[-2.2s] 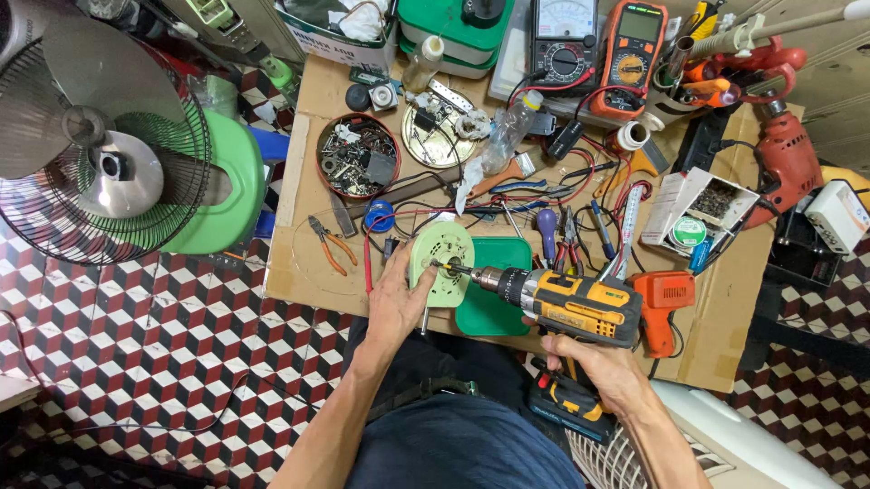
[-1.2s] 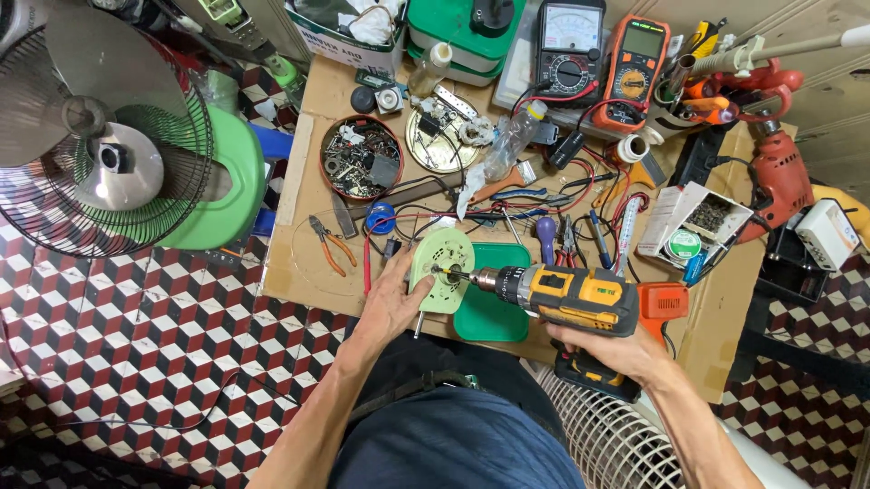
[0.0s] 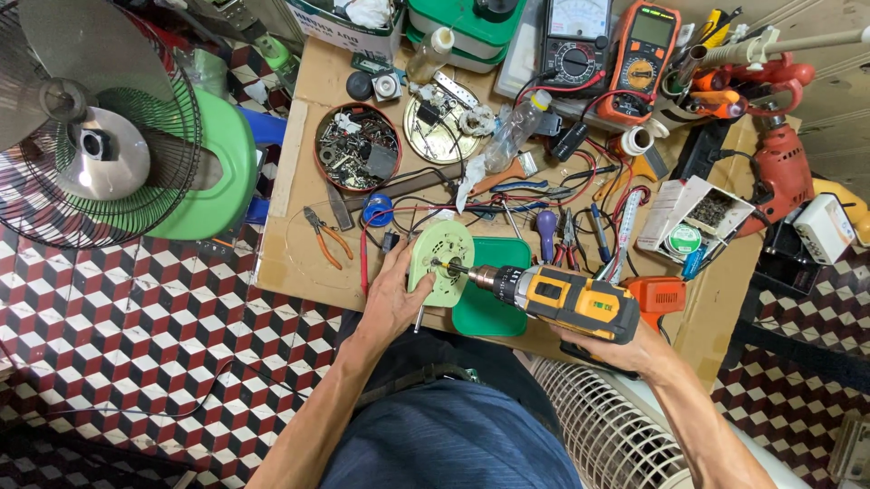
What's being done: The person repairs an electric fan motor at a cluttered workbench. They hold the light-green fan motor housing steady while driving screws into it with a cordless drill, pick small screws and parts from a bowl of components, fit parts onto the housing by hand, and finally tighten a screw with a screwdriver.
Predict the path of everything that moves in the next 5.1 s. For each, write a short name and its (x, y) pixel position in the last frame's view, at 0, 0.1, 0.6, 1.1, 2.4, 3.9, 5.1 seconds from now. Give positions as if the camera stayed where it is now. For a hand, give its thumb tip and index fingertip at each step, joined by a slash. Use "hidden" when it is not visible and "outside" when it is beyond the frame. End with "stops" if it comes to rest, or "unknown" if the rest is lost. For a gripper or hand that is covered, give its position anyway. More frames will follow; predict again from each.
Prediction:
yellow and black cordless drill: (574, 306) (573, 306) (573, 306) (574, 307) (642, 297) (601, 254) (601, 254)
fan motor with light-green housing: (440, 264) (440, 264) (440, 265) (440, 267) (436, 264) (499, 271) (503, 282)
left hand: (431, 276)/(419, 235) (432, 277)/(420, 236) (432, 279)/(419, 238) (432, 281)/(416, 235) (400, 288)/(407, 231) (476, 286)/(496, 248) (481, 310)/(487, 246)
right hand: (558, 335)/(553, 305) (558, 333)/(551, 290) (559, 334)/(548, 280) (559, 332)/(543, 275) (619, 305)/(620, 283) (490, 310)/(521, 267) (490, 330)/(524, 274)

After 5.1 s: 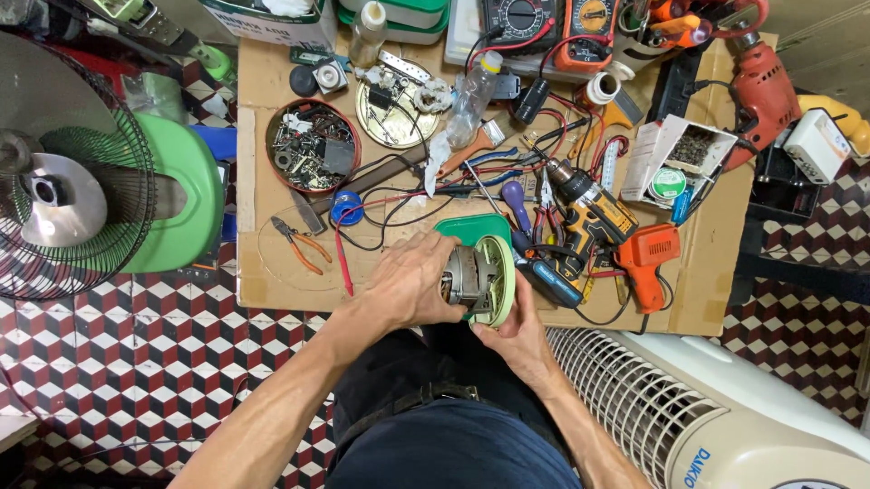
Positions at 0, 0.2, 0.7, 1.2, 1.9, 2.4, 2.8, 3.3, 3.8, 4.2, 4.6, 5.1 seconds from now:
fan motor with light-green housing: (478, 278) (476, 291) (470, 304) (455, 310) (394, 271) (394, 251) (388, 254) (394, 266) (388, 259) (381, 260) (385, 254) (392, 251)
flat grey square piece: (339, 156) (339, 156) (339, 156) (339, 156) (339, 156) (339, 156) (339, 156) (339, 156) (339, 156) (327, 160) (280, 129) (266, 114)
left hand: (459, 314)/(455, 245) (455, 325)/(451, 256) (443, 344)/(445, 269) (430, 345)/(428, 275) (381, 300)/(370, 237) (362, 279)/(349, 236) (358, 255)/(364, 246) (369, 249)/(377, 239) (318, 218)/(321, 209) (308, 179)/(316, 142) (273, 137)/(269, 123) (309, 171)/(314, 157)
right hand: (475, 330)/(502, 265) (471, 343)/(502, 275) (463, 357)/(497, 284) (453, 363)/(485, 286) (396, 319)/(401, 255) (388, 298)/(377, 242) (378, 307)/(372, 250) (385, 291)/(397, 245) (377, 272)/(399, 240) (370, 270)/(395, 243) (372, 268)/(397, 240) (379, 263)/(406, 236)

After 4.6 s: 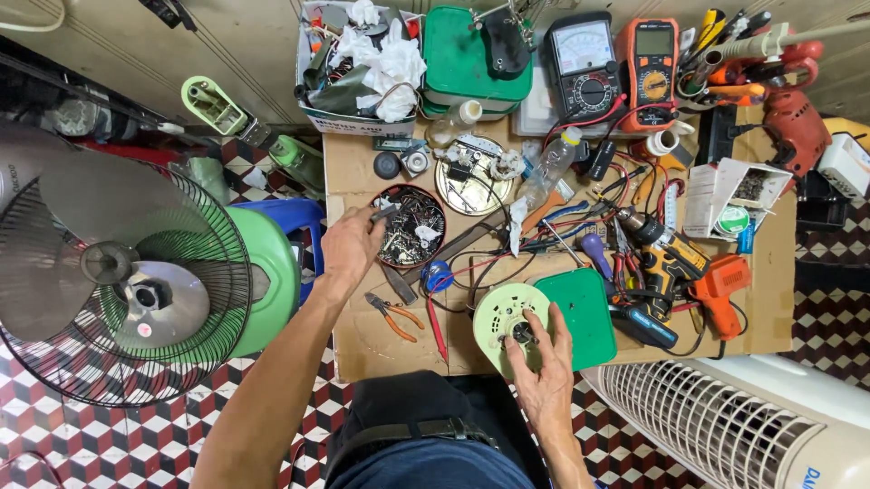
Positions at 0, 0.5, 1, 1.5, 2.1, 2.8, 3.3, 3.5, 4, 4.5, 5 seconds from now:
fan motor with light-green housing: (517, 329) (524, 326) (526, 322) stops
left hand: (382, 223)/(377, 210) (416, 250)/(419, 236) (405, 235)/(404, 233) (385, 236)/(386, 231) (394, 240)/(386, 226) (388, 237)/(388, 224) (399, 243)/(406, 220) (413, 249)/(435, 219) (387, 256)/(389, 249) (424, 255)/(430, 212) (411, 251)/(412, 221)
right hand: (508, 344)/(526, 314) (515, 339)/(534, 309) (519, 336)/(537, 306) (520, 334)/(538, 304) (520, 335)/(539, 306) (521, 336)/(539, 308) (521, 335)/(539, 309) (521, 336)/(538, 309) (523, 333)/(541, 305) stops

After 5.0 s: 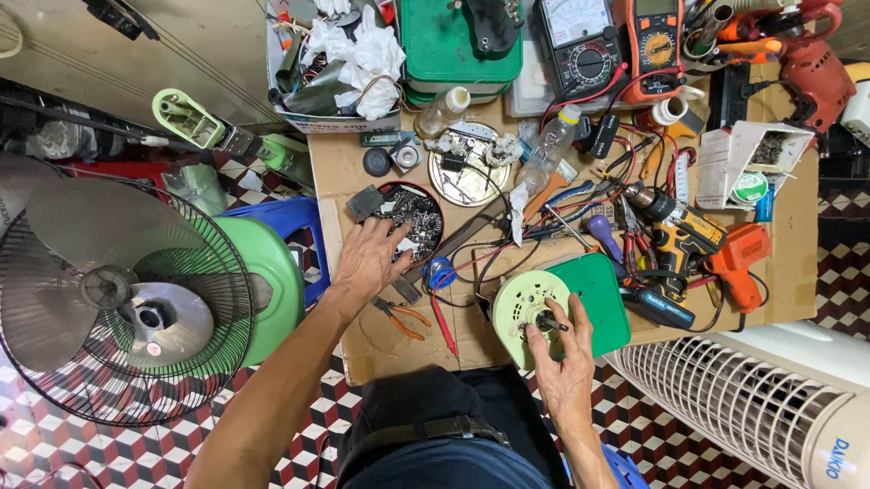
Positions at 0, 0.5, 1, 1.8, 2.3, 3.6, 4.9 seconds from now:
left hand: (408, 253)/(407, 222) (422, 246)/(413, 215) (418, 243)/(408, 224) (424, 247)/(418, 224) (427, 241)/(422, 228) (515, 319)/(512, 307) (525, 314)/(524, 302)
right hand: (529, 331)/(548, 302) (530, 330)/(547, 301) (529, 328)/(547, 301) (531, 328)/(547, 300) (530, 327)/(548, 300) (529, 343)/(544, 313) (538, 312)/(539, 304)

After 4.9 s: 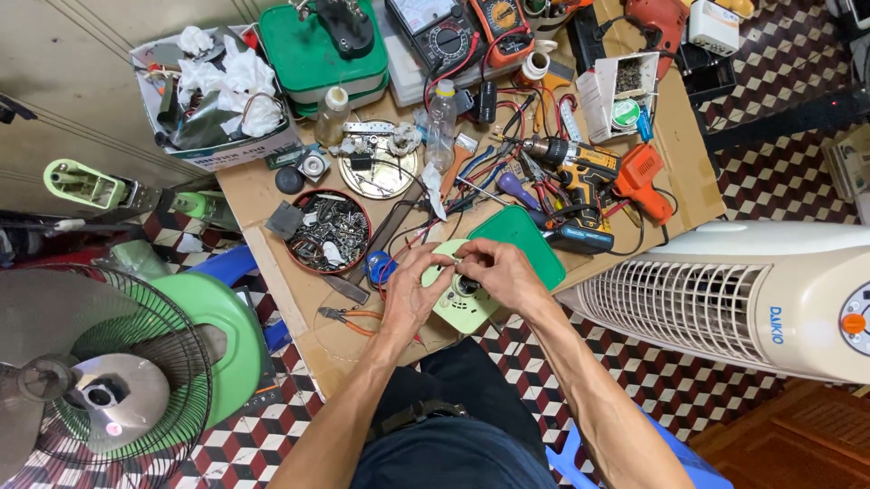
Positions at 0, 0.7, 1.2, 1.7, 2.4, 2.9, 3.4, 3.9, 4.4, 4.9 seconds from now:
fan motor with light-green housing: (464, 285) (461, 282) (458, 281) (459, 283) (461, 283) (463, 283) (462, 283) (460, 283) (462, 286) (468, 303)
left hand: (450, 272)/(447, 262) (451, 269)/(446, 258) (444, 273)/(435, 235) (444, 275)/(436, 234) (446, 275)/(437, 234) (448, 275)/(440, 233) (448, 275)/(443, 234) (445, 275)/(443, 238) (449, 273)/(441, 242) (454, 295)/(445, 274)
right hand: (461, 266)/(462, 260) (463, 260)/(462, 256) (459, 264)/(459, 259) (457, 267)/(458, 258) (463, 260)/(463, 254) (459, 264)/(460, 260) (457, 263)/(464, 258) (465, 248)/(459, 249) (518, 251)/(502, 248) (642, 231)/(632, 232)

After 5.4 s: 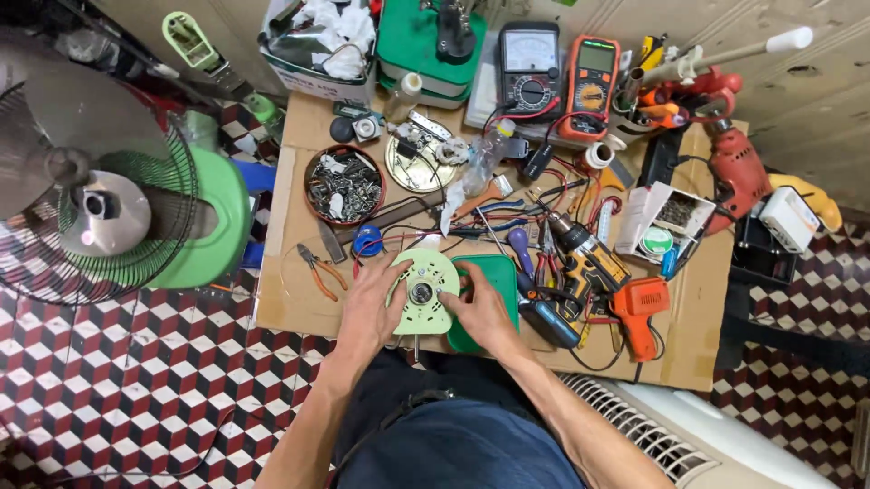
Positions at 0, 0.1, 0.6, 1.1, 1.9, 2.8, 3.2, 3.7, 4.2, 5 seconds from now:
yellow and black cordless drill: (582, 265) (582, 265) (582, 265) (593, 260) (654, 306) (552, 313) (548, 310) (545, 307) (515, 281) (525, 272)
left hand: (404, 287)/(405, 262) (415, 299)/(402, 263) (437, 291)/(417, 271) (440, 291)/(419, 275) (447, 291)/(427, 275) (445, 293)/(427, 275) (446, 292)/(427, 275) (444, 295)/(427, 276) (446, 297)/(410, 268) (445, 300)/(412, 267)
right hand: (439, 297)/(457, 264) (440, 298)/(457, 261) (537, 276)/(545, 265) (577, 279)/(586, 285) (623, 328)/(627, 295) (517, 343)/(518, 323) (515, 344)/(514, 325) (516, 337)/(518, 317) (489, 328)/(479, 295) (502, 316)/(493, 283)

